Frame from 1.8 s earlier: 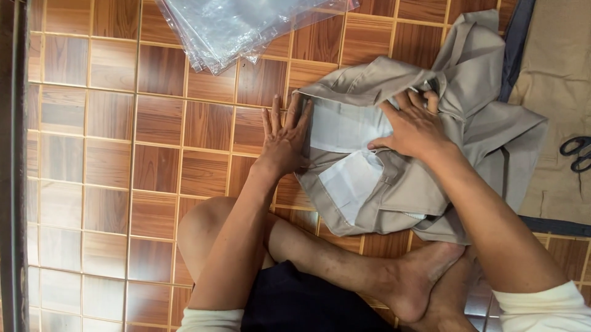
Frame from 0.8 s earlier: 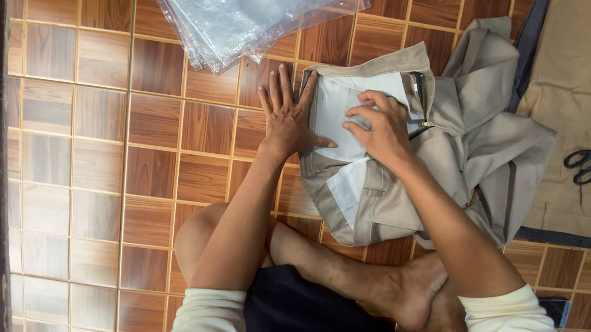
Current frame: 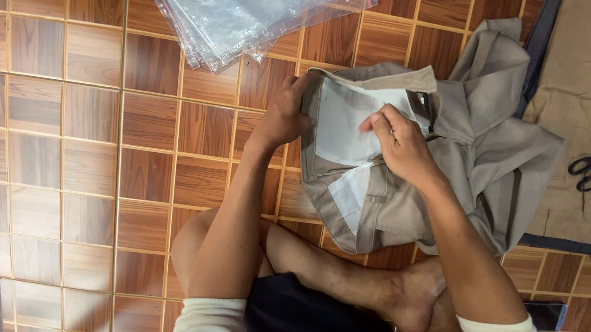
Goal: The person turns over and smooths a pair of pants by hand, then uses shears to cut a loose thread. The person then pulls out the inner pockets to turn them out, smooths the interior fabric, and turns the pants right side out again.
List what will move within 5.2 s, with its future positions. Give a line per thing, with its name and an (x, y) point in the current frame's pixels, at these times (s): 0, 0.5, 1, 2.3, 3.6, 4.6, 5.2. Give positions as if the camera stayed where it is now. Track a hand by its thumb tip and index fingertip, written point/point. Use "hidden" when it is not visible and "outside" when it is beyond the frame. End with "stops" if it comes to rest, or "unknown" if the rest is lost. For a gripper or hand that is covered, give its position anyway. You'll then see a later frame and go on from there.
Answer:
light gray-khaki pants: (440, 143) (432, 142) (433, 137) (431, 126) (421, 142) (427, 143) (424, 150)
left hand: (312, 126)/(318, 73) (305, 112)/(309, 72) (327, 105)/(316, 72) (314, 69)/(324, 80) (339, 120)/(336, 97) (366, 207)/(372, 196) (359, 173)/(345, 138)
right hand: (370, 115)/(366, 128) (260, 146)/(255, 131) (374, 154)/(374, 77) (362, 135)/(368, 95) (393, 193)/(386, 184) (387, 116)/(407, 96) (448, 190)/(421, 160)

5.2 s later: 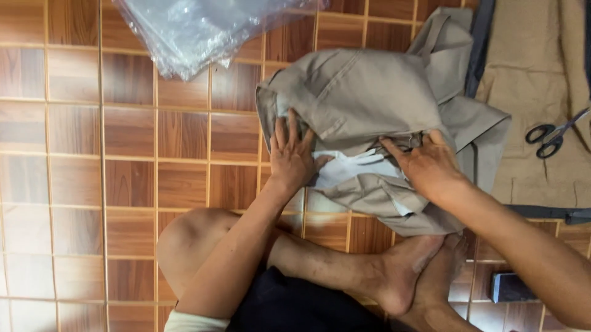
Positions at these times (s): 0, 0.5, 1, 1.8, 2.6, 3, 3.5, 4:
light gray-khaki pants: (388, 129) (393, 118) (392, 107) stops
left hand: (331, 157)/(315, 126) (340, 157)/(325, 103) (334, 135)/(326, 97) (331, 182)/(336, 139) (329, 184)/(339, 141) stops
right hand: (415, 164)/(388, 140) (371, 161)/(359, 110) (354, 128)/(346, 118) (346, 138)/(338, 125) (350, 139)/(344, 134) (349, 139)/(339, 126) (351, 139)/(340, 133) (352, 139)/(339, 133)

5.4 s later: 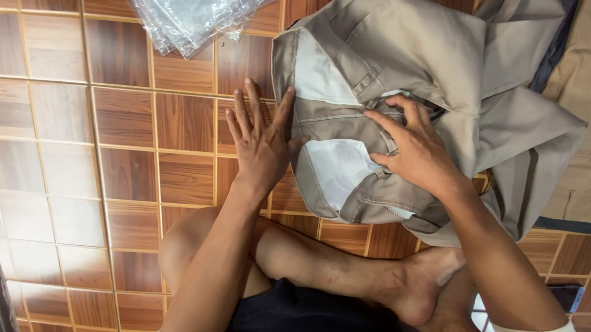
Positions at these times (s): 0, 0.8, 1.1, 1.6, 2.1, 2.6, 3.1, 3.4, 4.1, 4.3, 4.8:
left hand: (308, 138)/(290, 86) (350, 124)/(353, 115) (353, 119)/(355, 118) (349, 117)/(353, 120) (349, 117)/(353, 117) (348, 118)/(351, 117) (347, 118)/(349, 118) (344, 117)/(354, 114) (381, 142)/(376, 134) (376, 148)/(369, 131) (381, 155)/(352, 113)
right hand: (373, 160)/(370, 114) (381, 156)/(378, 122) (381, 145)/(384, 113) (378, 119)/(377, 110) (376, 119)/(376, 113) (376, 119)/(371, 114) (376, 120)/(369, 119) (397, 145)/(406, 110) (433, 155)/(436, 142) (433, 145)/(443, 139) (425, 134)/(423, 118)

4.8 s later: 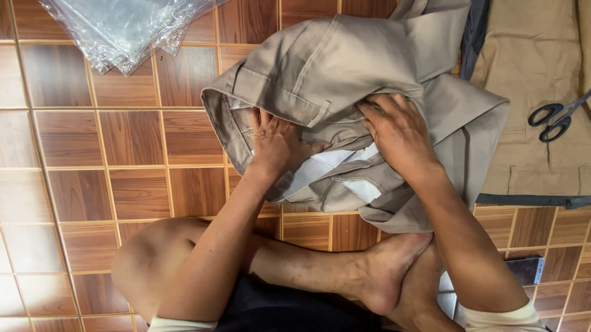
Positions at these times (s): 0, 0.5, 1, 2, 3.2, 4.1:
light gray-khaki pants: (368, 115) (367, 115) (370, 118) (374, 128) (355, 110) (358, 112)
left hand: (329, 149)/(300, 112) (324, 179)/(317, 143) (351, 127)/(350, 104) (267, 152)/(255, 117) (248, 121)/(240, 90) (268, 121)/(248, 74)
right hand: (366, 126)/(362, 110) (367, 126)/(368, 113) (374, 129)/(370, 104) (369, 131)/(363, 118) (311, 107)/(307, 92) (266, 118)/(258, 100)

